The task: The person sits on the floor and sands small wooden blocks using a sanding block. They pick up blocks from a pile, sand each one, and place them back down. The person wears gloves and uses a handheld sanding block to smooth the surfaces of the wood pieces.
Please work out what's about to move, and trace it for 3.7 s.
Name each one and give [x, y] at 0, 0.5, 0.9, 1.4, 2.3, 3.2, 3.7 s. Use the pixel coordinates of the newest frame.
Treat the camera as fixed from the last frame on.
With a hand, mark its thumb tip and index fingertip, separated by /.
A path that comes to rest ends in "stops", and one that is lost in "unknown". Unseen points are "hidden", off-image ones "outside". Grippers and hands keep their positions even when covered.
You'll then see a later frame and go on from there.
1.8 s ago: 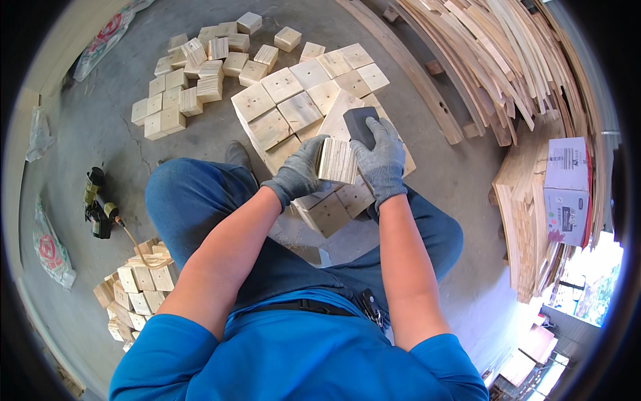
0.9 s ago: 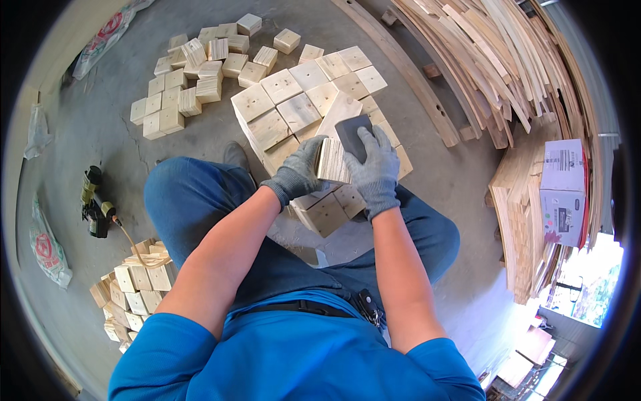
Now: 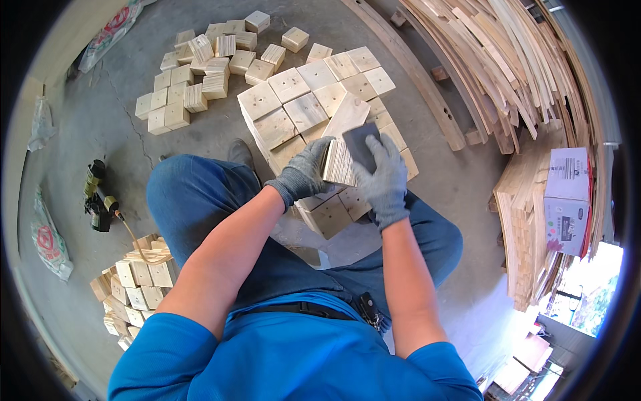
dark sanding block: [363, 145] [427, 155] [411, 167] [406, 164] [383, 162] [370, 184] [351, 177]
left hand: [336, 188]/[331, 141] [337, 187]/[333, 143] [332, 188]/[327, 131] [329, 178]/[325, 128] [329, 181]/[332, 165] [332, 195]/[328, 143] [335, 184]/[326, 137]
right hand: [356, 166]/[370, 138] [418, 168]/[435, 153] [404, 179]/[422, 165] [397, 178]/[416, 162] [376, 177]/[392, 159] [359, 206]/[382, 181] [344, 203]/[358, 174]

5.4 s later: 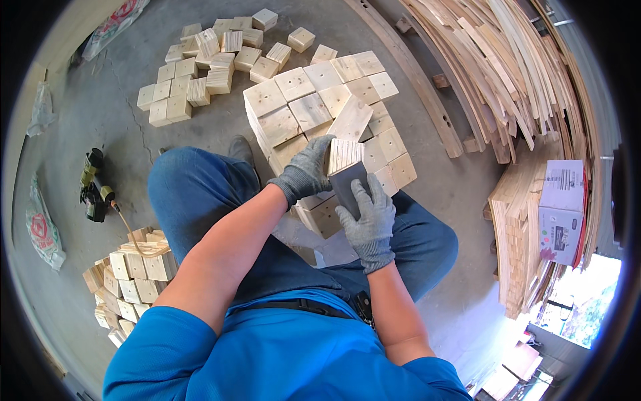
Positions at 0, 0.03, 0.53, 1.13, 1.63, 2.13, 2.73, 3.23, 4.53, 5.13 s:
dark sanding block: [351, 186] [350, 188] [354, 130] [352, 173] [362, 155] [368, 167] [374, 179] [369, 136] [407, 190] [385, 196]
layered wooden block: [346, 157] [345, 158] [340, 159] [345, 155] [341, 160] [343, 160] [346, 161] [345, 161] [349, 212] [345, 214]
left hand: [339, 183]/[332, 138] [339, 183]/[333, 137] [340, 182]/[332, 138] [340, 183]/[332, 138] [340, 184]/[332, 138] [338, 185]/[333, 138] [339, 183]/[333, 139] [339, 184]/[334, 139] [325, 226]/[354, 183] [322, 226]/[352, 184]
right hand: [341, 211]/[355, 183] [342, 211]/[356, 183] [345, 152]/[360, 127] [345, 195]/[358, 167] [352, 174]/[368, 148] [358, 185]/[375, 160] [362, 196]/[381, 171] [366, 156]/[377, 130] [402, 216]/[410, 181] [389, 224]/[393, 188]

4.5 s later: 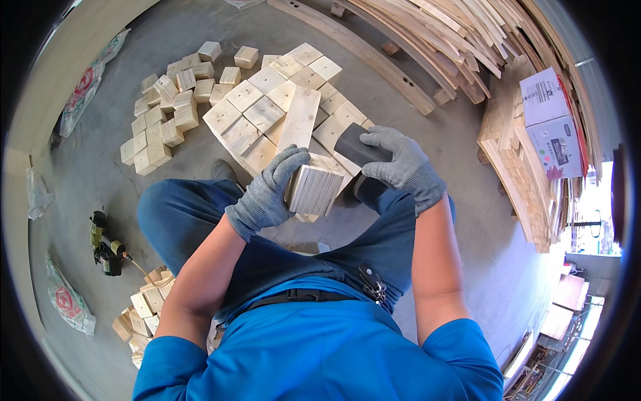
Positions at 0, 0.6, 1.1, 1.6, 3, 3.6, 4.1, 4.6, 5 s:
dark sanding block: [361, 147] [343, 160] [336, 156] [336, 154] hidden [336, 166] stops
layered wooden block: [314, 186] [307, 186] [312, 171] [269, 135] [326, 156] [338, 150] [351, 143] [422, 118] [419, 102]
left hand: [300, 208]/[306, 158] [298, 209]/[305, 159] [300, 202]/[293, 149] [268, 159]/[249, 132] [314, 187]/[298, 136] [321, 183]/[306, 128] [331, 191]/[313, 129] [307, 160]/[291, 119] [232, 113]/[229, 90]
right hand: [365, 173]/[361, 138] [355, 184]/[348, 151] [331, 172]/[341, 152] [331, 165]/[349, 149] [328, 175]/[340, 149] [345, 174]/[357, 146] [364, 164]/[330, 153] [423, 133]/[416, 132] [414, 111]/[424, 116]

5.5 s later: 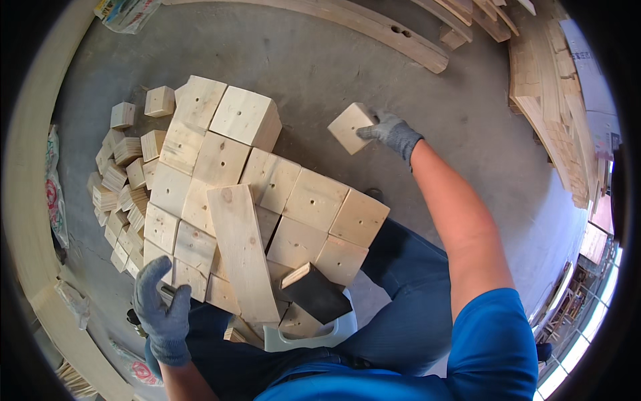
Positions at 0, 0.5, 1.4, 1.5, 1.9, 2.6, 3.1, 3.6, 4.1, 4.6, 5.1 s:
layered wooden block: [354, 128] [293, 142] [285, 142] [288, 142] [288, 142] [288, 142] [288, 142] hidden hidden hidden hidden
left hand: [181, 290]/[159, 265] [200, 296]/[175, 269] [207, 302]/[184, 273] [206, 300]/[186, 269] [215, 306]/[191, 276] [216, 307]/[199, 272] [228, 316]/[204, 283] [221, 331]/[199, 303] [204, 328]/[175, 296] [190, 305]/[155, 277] [105, 248]/[87, 232]
right hand: [355, 136]/[366, 114] [301, 148]/[304, 136] [308, 145]/[311, 145] [312, 148]/[314, 147] [311, 164]/[314, 163] [349, 173]/[351, 178] [417, 158]/[415, 154] [442, 153]/[440, 127] [414, 161]/[431, 124] [383, 166]/[397, 125] [393, 161]/[404, 123]

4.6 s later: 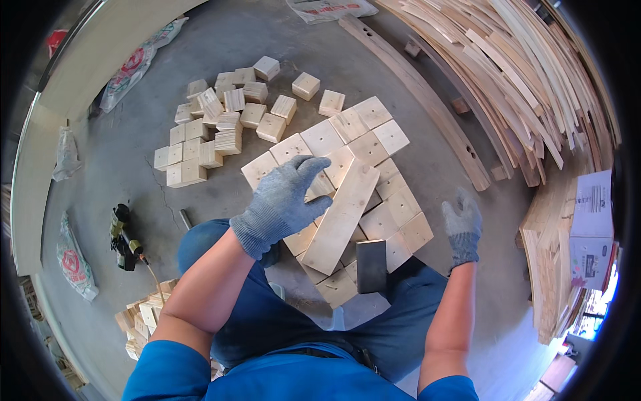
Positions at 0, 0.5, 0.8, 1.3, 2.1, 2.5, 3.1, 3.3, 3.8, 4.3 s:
layered wooden block: [210, 103] [210, 103] [210, 103] [210, 103] [204, 112] [202, 113] [206, 110] [207, 108] [207, 109] [232, 81]
layered wooden block: [234, 100] [234, 100] [234, 100] [234, 100] [234, 100] [234, 100] [234, 100] [236, 99] [234, 100] [265, 73]
left hand: [324, 201]/[324, 165] [252, 123]/[239, 101] [208, 106]/[188, 93] [227, 100]/[209, 80] [224, 112]/[211, 89] [214, 116]/[207, 88] [224, 119]/[226, 87] [229, 116]/[229, 87] [219, 113]/[223, 88] [242, 95]/[239, 60]
right hand: [447, 205]/[461, 190] [449, 208]/[462, 193] [457, 218]/[467, 203] [462, 224]/[467, 208] [458, 226]/[462, 210] [456, 227]/[462, 210] [454, 229]/[459, 211] [452, 230]/[457, 211] [450, 229]/[457, 211] [432, 212]/[442, 194]

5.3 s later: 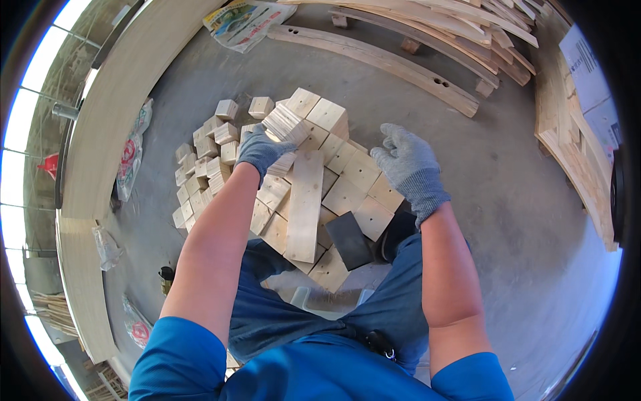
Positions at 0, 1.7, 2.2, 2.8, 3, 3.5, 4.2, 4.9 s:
layered wooden block: [221, 183] [221, 183] [221, 183] [224, 182] [226, 184] [222, 188] [216, 176] [248, 179]
left hand: [293, 148]/[262, 125] [217, 215]/[206, 184] [218, 208]/[213, 181] [227, 203]/[214, 179] [229, 202]/[216, 182] [225, 205]/[211, 187] [220, 197]/[198, 167] [253, 199]/[224, 166]
right hand: [377, 151]/[386, 130] [415, 172]/[417, 147] [405, 169]/[405, 148] [404, 174]/[405, 152] [405, 177]/[405, 155] [389, 179]/[395, 157] [386, 168]/[394, 146] [388, 175]/[397, 153]

